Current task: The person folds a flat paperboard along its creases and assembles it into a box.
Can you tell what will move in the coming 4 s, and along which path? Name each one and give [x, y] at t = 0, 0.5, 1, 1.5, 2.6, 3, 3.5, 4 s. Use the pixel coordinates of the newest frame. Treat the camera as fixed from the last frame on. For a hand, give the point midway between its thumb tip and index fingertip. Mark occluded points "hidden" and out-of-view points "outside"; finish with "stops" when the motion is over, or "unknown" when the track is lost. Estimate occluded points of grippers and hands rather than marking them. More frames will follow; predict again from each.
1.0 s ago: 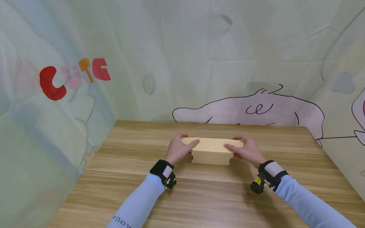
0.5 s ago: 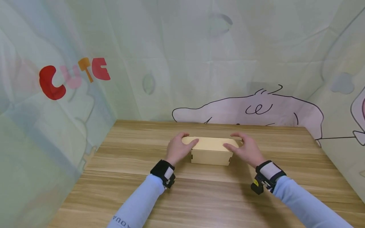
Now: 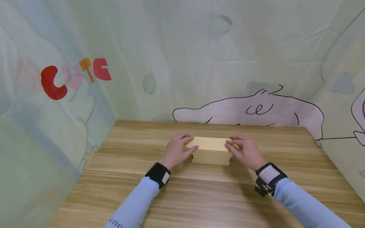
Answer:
left hand: [200, 142] [199, 143] [198, 140] [195, 137] [199, 129] stops
right hand: [230, 144] [230, 147] [233, 143] [236, 138] [236, 132] stops

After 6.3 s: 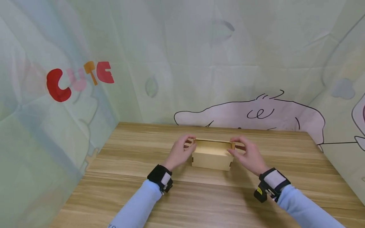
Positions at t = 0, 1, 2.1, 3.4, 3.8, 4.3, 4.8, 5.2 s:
left hand: [201, 141] [205, 147] [200, 138] [201, 141] [200, 141] [201, 148] stops

